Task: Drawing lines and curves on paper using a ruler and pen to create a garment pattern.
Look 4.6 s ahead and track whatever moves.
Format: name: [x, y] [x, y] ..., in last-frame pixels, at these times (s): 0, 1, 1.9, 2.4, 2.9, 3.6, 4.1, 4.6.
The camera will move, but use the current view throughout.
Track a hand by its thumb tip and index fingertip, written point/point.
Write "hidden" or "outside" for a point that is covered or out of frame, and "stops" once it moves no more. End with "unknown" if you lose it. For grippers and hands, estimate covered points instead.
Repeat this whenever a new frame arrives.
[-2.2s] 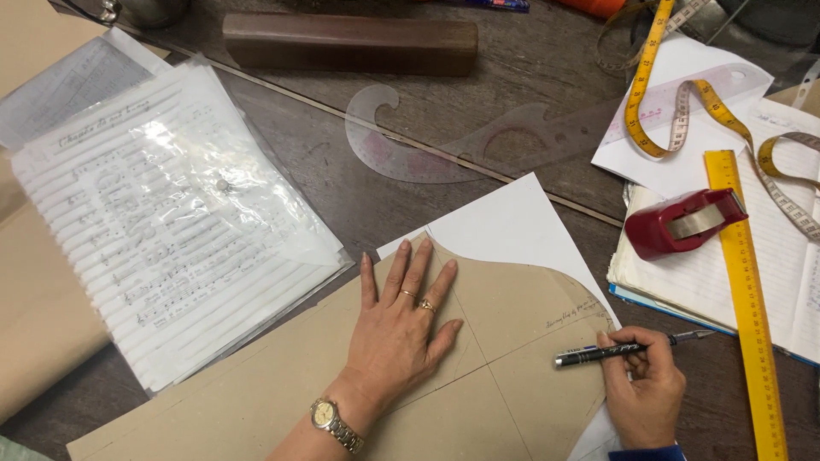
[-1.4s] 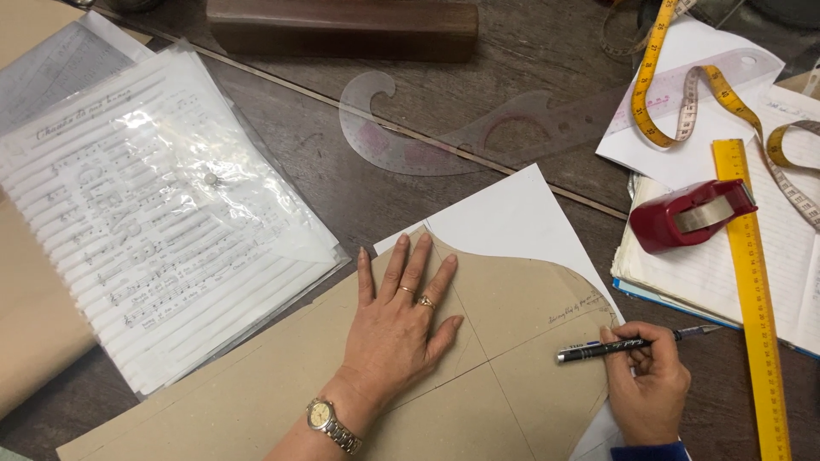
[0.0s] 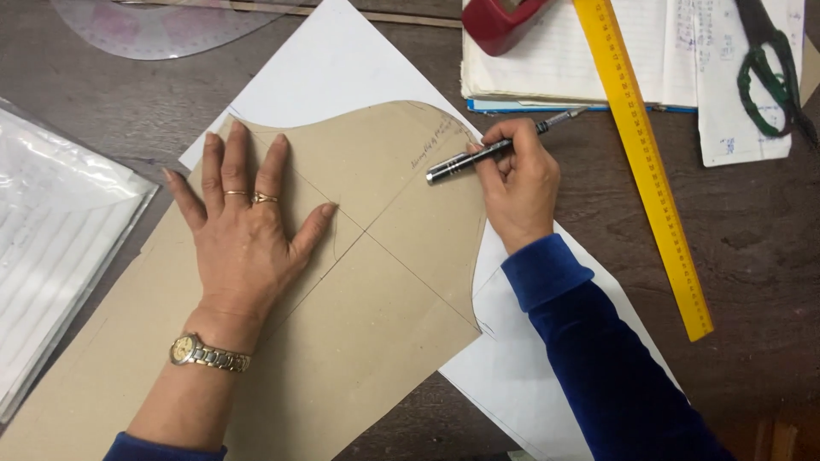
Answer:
black pen: [502, 146] [498, 404] [498, 400] stops
right hand: [473, 145]/[489, 146] [468, 386]/[476, 383] [473, 372]/[476, 370] [471, 374]/[476, 370] stops

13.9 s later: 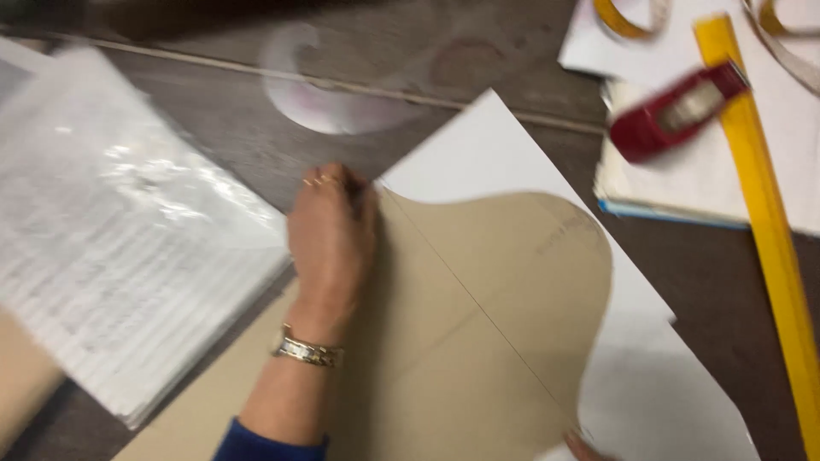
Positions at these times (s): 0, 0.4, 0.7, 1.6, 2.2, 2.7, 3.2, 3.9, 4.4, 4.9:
black pen: hidden outside outside [664, 348] [381, 147] [368, 153] [405, 110] [458, 145] [457, 156] [453, 156]
left hand: [370, 197]/[364, 194] [373, 207]/[391, 203] [430, 252]/[388, 199] [488, 328]/[415, 206] [487, 324]/[424, 216] [486, 319]/[432, 225] [490, 323]/[422, 216] [491, 326]/[423, 214] [489, 325]/[437, 216] [488, 322]/[443, 216]
right hand: outside/[569, 436] outside outside [627, 308]/[582, 293] [353, 180]/[354, 178] [341, 186]/[342, 187] [378, 146]/[379, 145] [413, 159]/[408, 156] [412, 169]/[405, 161] [407, 171]/[400, 163]

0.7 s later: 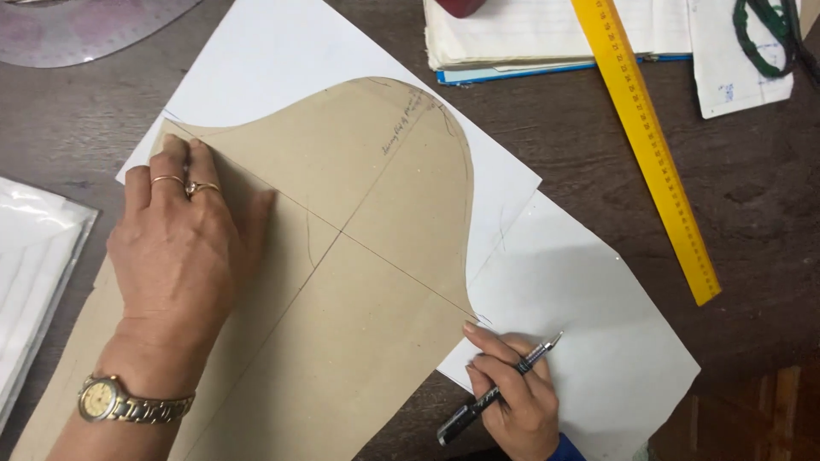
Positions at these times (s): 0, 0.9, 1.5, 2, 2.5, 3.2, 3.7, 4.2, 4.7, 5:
black pen: [500, 388] [511, 222] [130, 76] [113, 88] [139, 16] [229, 49] [236, 64] [227, 64] [236, 67] [247, 56]
left hand: [269, 195]/[192, 145] [369, 256]/[232, 144] [359, 253]/[253, 154] [357, 248]/[270, 162] [362, 251]/[247, 155] [363, 254]/[246, 152] [358, 253]/[264, 149] [356, 251]/[269, 148] [355, 250]/[277, 149] [353, 251]/[289, 146]
right hand: [473, 363]/[474, 365] [469, 191]/[429, 190] [112, 130]/[120, 128] [97, 142]/[107, 144] [129, 75]/[134, 75] [179, 82]/[182, 81] [186, 95]/[181, 89] [177, 100]/[171, 93] [190, 99]/[182, 92] [203, 95]/[194, 91]

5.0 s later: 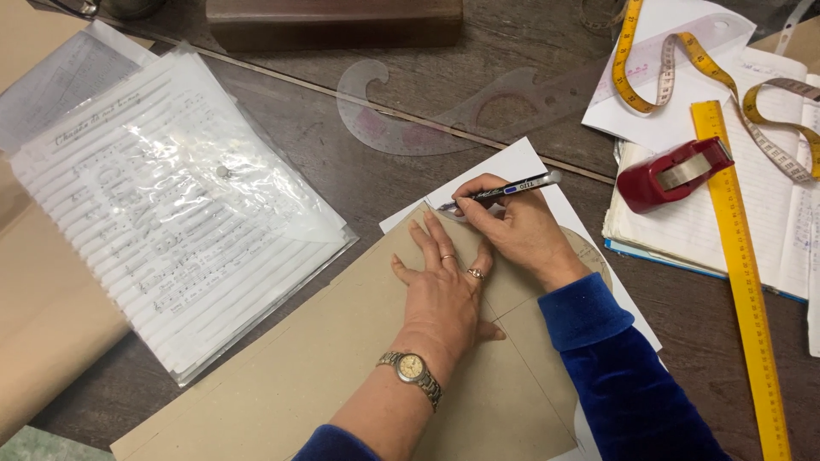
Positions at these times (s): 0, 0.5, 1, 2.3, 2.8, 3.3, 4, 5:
black pen: [500, 192] [534, 190] [590, 196] [549, 307] [575, 314] [591, 207] [561, 203] [636, 223]
left hand: [501, 341]/[484, 248] [499, 339]/[494, 245] [498, 342]/[498, 243] [494, 340]/[499, 282] [504, 350]/[550, 270] [515, 301]/[561, 274] [518, 306]/[551, 285] [515, 298]/[578, 274]
right hand: [460, 202]/[452, 197] [497, 210]/[490, 208] [551, 210]/[547, 209] [529, 294]/[544, 274] [579, 284]/[571, 261] [555, 210]/[556, 203] [534, 207]/[530, 203] [604, 223]/[600, 223]

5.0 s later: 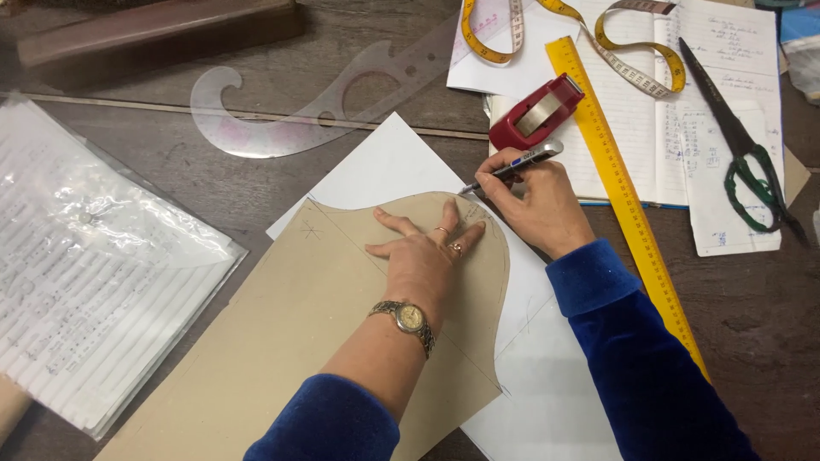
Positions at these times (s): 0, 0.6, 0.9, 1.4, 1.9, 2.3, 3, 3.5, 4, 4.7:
black pen: [510, 169] [547, 209] [561, 238] [517, 318] [505, 316] [506, 316] [583, 273] [561, 246] [559, 251] [566, 330]
left hand: [417, 267]/[477, 230] [415, 268]/[477, 230] [416, 274]/[477, 228] [416, 285]/[485, 230] [416, 303]/[489, 239] [415, 330]/[483, 265] [411, 341]/[489, 278] [412, 342]/[493, 293] [413, 341]/[493, 297] [411, 339]/[484, 295]
right hand: [481, 175]/[480, 177] [520, 204]/[518, 206] [530, 230]/[528, 230] [504, 309]/[495, 297] [478, 314]/[487, 304] [478, 314]/[488, 305] [568, 254]/[551, 235] [539, 233]/[529, 227] [535, 238]/[528, 233] [544, 309]/[533, 304]

